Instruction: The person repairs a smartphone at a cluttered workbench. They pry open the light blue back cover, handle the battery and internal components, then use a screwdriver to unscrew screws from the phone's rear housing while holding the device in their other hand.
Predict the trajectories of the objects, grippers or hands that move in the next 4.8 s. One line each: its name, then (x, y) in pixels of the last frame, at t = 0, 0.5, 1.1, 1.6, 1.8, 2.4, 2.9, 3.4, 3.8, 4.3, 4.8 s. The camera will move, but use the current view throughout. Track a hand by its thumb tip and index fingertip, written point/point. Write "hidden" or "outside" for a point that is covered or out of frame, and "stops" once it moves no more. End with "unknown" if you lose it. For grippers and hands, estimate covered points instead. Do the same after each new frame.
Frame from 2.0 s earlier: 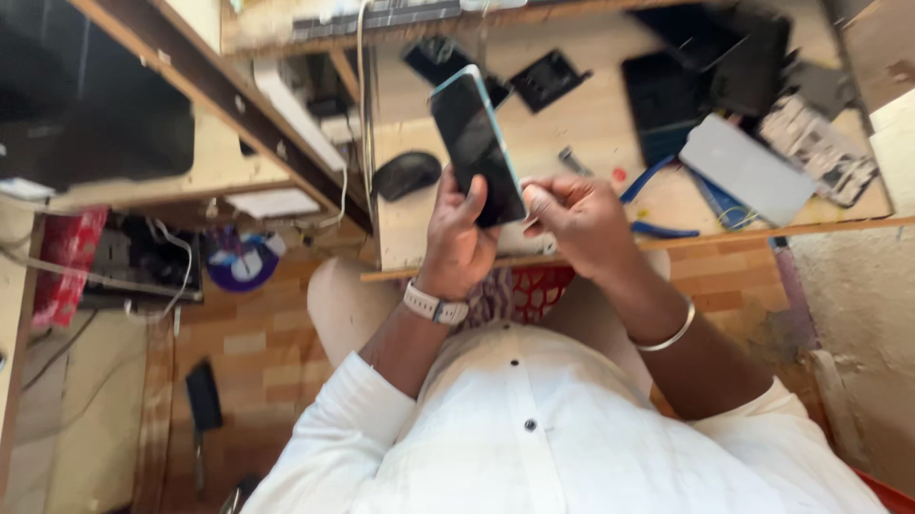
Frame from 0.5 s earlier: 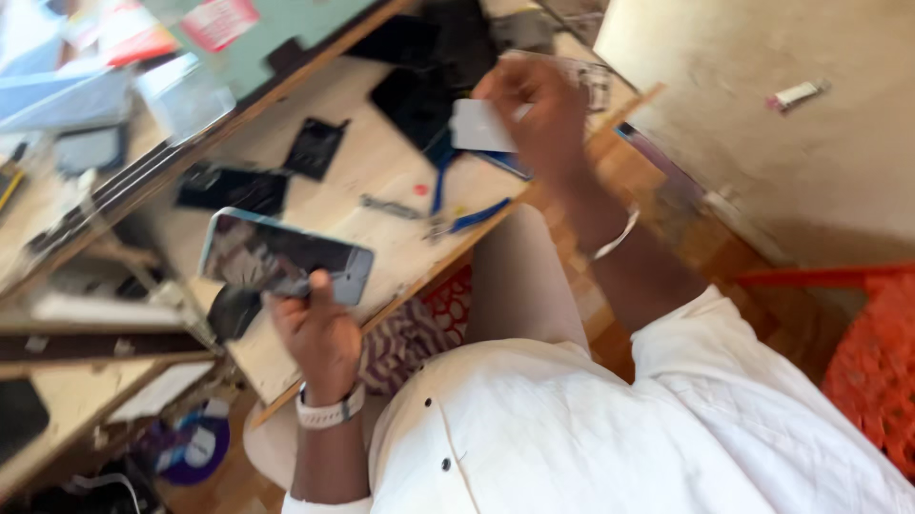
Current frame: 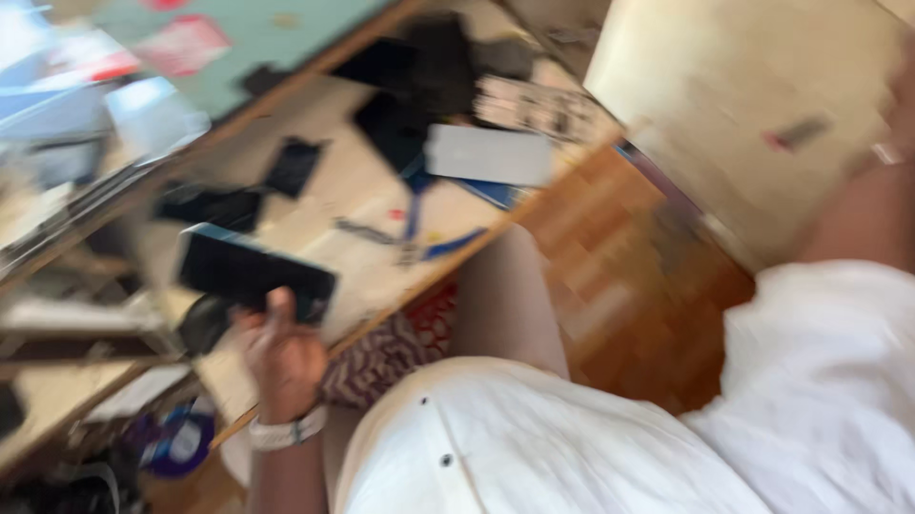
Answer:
smartphone with red battery: (257, 274) (287, 264) (310, 230) (347, 171) (374, 152) (376, 78) (386, 81) (384, 80) (407, 56) (287, 255) (297, 258)
ejector pin on string with pink-capped tube: (796, 134) (697, 182) (577, 220) (709, 250) (725, 236) (493, 383) (506, 228) (527, 330) (513, 191) (687, 258) hidden
left hand: (280, 292)/(257, 273) (307, 280)/(294, 262) (335, 255)/(325, 229) (365, 213)/(356, 165) (386, 196)/(385, 145) (392, 148)/(390, 83) (409, 159)/(399, 75) (408, 158)/(391, 73) (435, 133)/(411, 62) (308, 273)/(290, 243) (316, 275)/(297, 251)
right hand: (852, 55)/(861, 65) (755, 101)/(765, 101) (671, 145)/(706, 122) (758, 100)/(760, 100) (731, 118)/(742, 116) (544, 171)/(556, 165) (533, 161)/(546, 152) (523, 154)/(536, 151) (546, 112)/(562, 115) (752, 103)/(750, 104) (559, 152)/(562, 148)

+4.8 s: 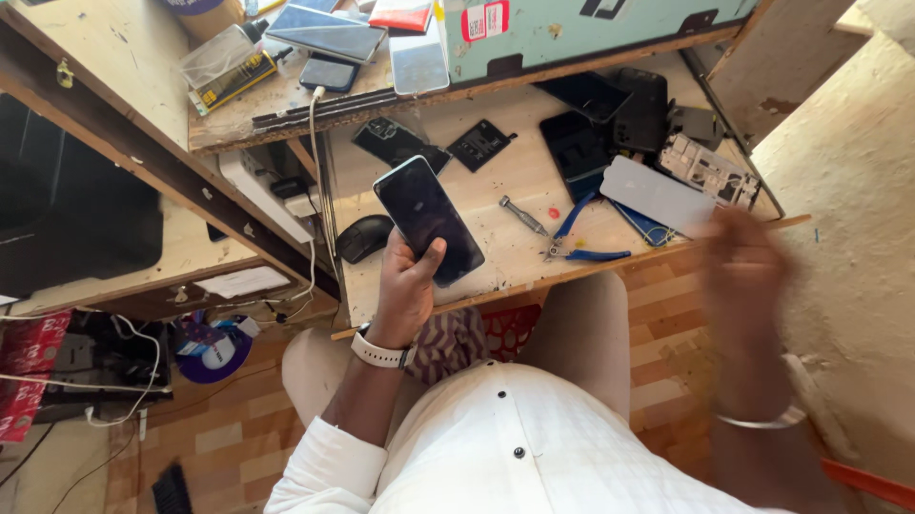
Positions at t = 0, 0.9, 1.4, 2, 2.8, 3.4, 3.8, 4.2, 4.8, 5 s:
smartphone with red battery: (429, 221) (429, 223) (427, 223) (428, 218) (428, 223) (461, 235) stops
small SIM tray: hidden hidden hidden hidden (481, 202) (483, 212) (477, 211) (486, 203) (502, 186) (508, 180)
left hand: (439, 241)/(430, 216) (444, 240)/(435, 221) (437, 239)/(427, 217) (440, 240)/(431, 218) (440, 233)/(427, 210) (468, 215)/(448, 198) (473, 215)/(475, 212) (470, 214)/(479, 209) (488, 223)/(420, 179) (499, 258)/(419, 195)
right hand: (703, 219)/(706, 217) (476, 240)/(468, 227) (464, 235)/(455, 228) (490, 239)/(474, 234) (483, 190)/(482, 186) (486, 197)/(492, 192) (478, 206)/(482, 194) (482, 198)/(484, 175) (517, 156)/(525, 142) (505, 199)/(513, 189)

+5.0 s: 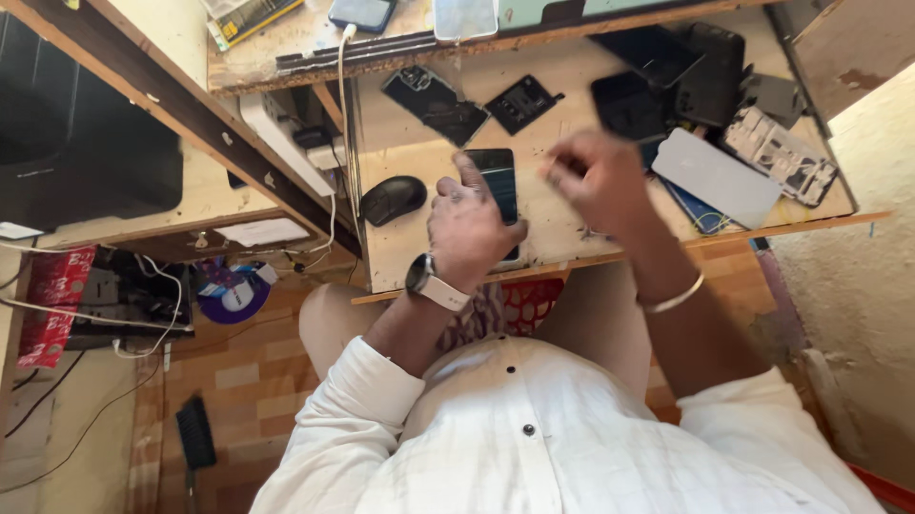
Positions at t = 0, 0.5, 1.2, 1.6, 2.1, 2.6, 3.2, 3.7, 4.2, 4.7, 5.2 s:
smartphone with red battery: (490, 204) (490, 196) (494, 240) (493, 214) (495, 211) (493, 215) (489, 223) (493, 197) (496, 199) (497, 197) (486, 203)
light blue phone back cover: hidden hidden (502, 247) (498, 216) (496, 212) (494, 217) (490, 225) (494, 201) (498, 202) (499, 199) (489, 205)
small SIM tray: (546, 148) (565, 132) stops
left hand: (526, 228)/(447, 155) (510, 227)/(453, 188) (495, 225)/(507, 241) (485, 188)/(520, 221) (488, 197)/(532, 210) (504, 205)/(522, 222) (499, 208)/(507, 234) (473, 217)/(474, 211) (477, 222)/(476, 207) (481, 222)/(477, 206) (480, 218)/(467, 205)
right hand: (540, 166)/(550, 156) (512, 221)/(518, 204) (542, 190)/(535, 164) (546, 166)/(550, 156) (547, 158)/(552, 154) (534, 182)/(551, 161) (532, 195)/(554, 177) (533, 186)/(565, 166) (533, 188)/(576, 164) (535, 187)/(574, 161) (497, 216)/(532, 168)

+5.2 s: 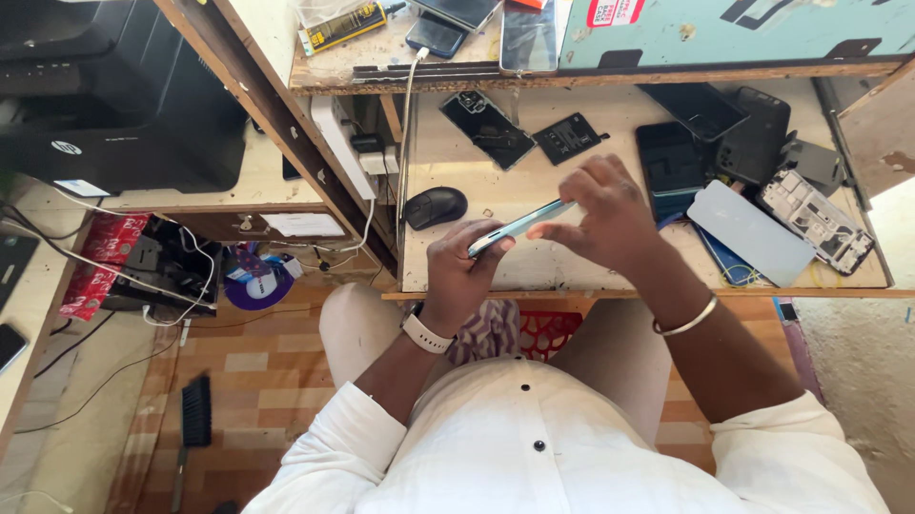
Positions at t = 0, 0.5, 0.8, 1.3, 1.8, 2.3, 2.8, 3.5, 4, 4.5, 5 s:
smartphone with red battery: (520, 226) (504, 240) (512, 227) (505, 222) (496, 228) (517, 212) (519, 209) (528, 213) (507, 218) (508, 209) (515, 203)
light blue phone back cover: (522, 228) (504, 243) (512, 229) (505, 223) (496, 231) (517, 215) (519, 209) (530, 214) (508, 221) (510, 209) (519, 203)
left hand: (511, 239)/(501, 225) (499, 247)/(501, 225) (504, 240)/(498, 223) (509, 232)/(496, 219) (497, 236)/(497, 217) (489, 238)/(487, 221) (532, 231)/(535, 223) (529, 236)/(524, 227) (526, 229)/(518, 229) (486, 209)/(516, 194) (519, 228)/(497, 175)
right hand: (529, 239)/(568, 199) (488, 258)/(520, 226) (502, 250)/(541, 211) (506, 228)/(530, 207) (486, 244)/(512, 221) (474, 252)/(483, 233) (542, 188)/(562, 175) (526, 242)/(565, 190) (526, 220)/(526, 201) (500, 285)/(527, 222) (533, 266)/(525, 223)

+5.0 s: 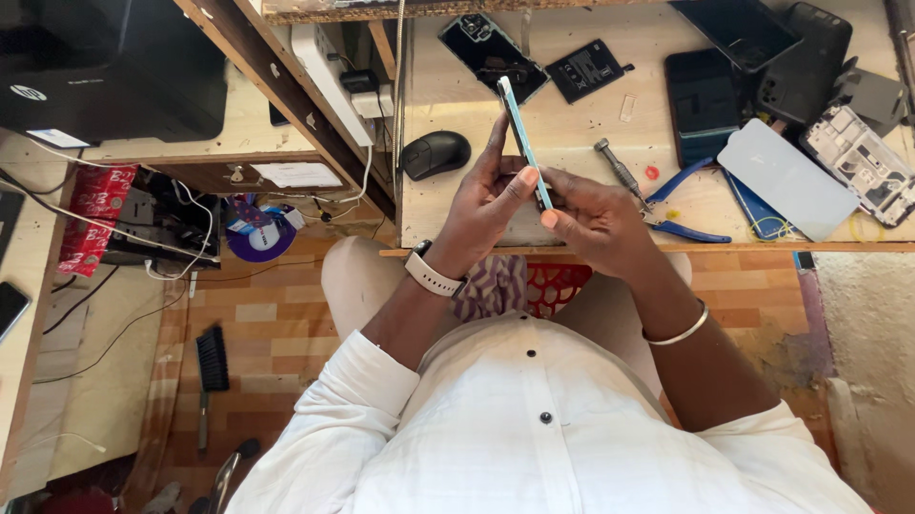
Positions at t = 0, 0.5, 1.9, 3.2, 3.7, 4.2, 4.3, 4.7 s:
smartphone with red battery: (523, 148) (520, 154) (496, 147) (490, 172) (494, 172) stops
light blue phone back cover: (528, 148) (529, 153) (547, 169) stops
silver precision screwdriver: (620, 170) (620, 170) (620, 170) (595, 146) (583, 146) (571, 151) stops
left hand: (527, 177)/(505, 116) (523, 178)/(506, 121) (467, 151)/(512, 132) (447, 157)/(515, 148) (451, 161)/(518, 149) (467, 159)/(520, 161) stops
right hand: (542, 218)/(534, 171) (539, 225)/(543, 165) (570, 200)/(579, 191) (598, 150)/(619, 143) (583, 148)/(599, 135) (557, 149)/(572, 143) (572, 156)/(565, 155) (560, 158)/(575, 124)

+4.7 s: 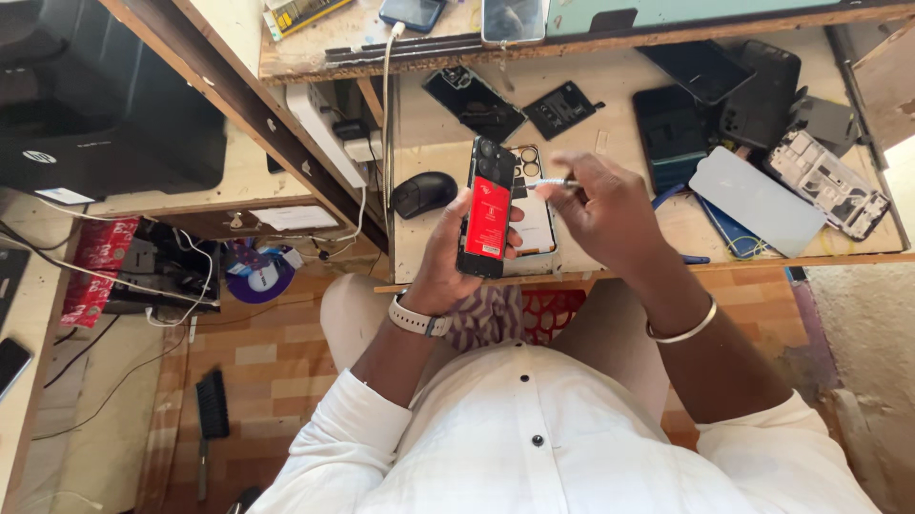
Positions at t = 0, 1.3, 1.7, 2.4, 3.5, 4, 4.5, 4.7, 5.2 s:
silver precision screwdriver: (560, 184) (573, 203) (563, 189) (548, 191) (555, 188) (580, 182) (582, 200) (580, 193) (563, 192)
left hand: (460, 190)/(504, 192) (462, 189)/(520, 187) (463, 190)/(519, 186) (463, 193)/(514, 194) (467, 198)/(517, 194) (456, 192)/(513, 187) (462, 188)/(521, 185) stops
right hand: (544, 191)/(555, 159) (577, 209)/(578, 198) (562, 195)/(569, 188) (547, 191)/(547, 179) (542, 189)/(551, 167) (583, 191)/(584, 183) (583, 207)/(585, 205) (579, 201)/(585, 194) (562, 199)/(565, 191)

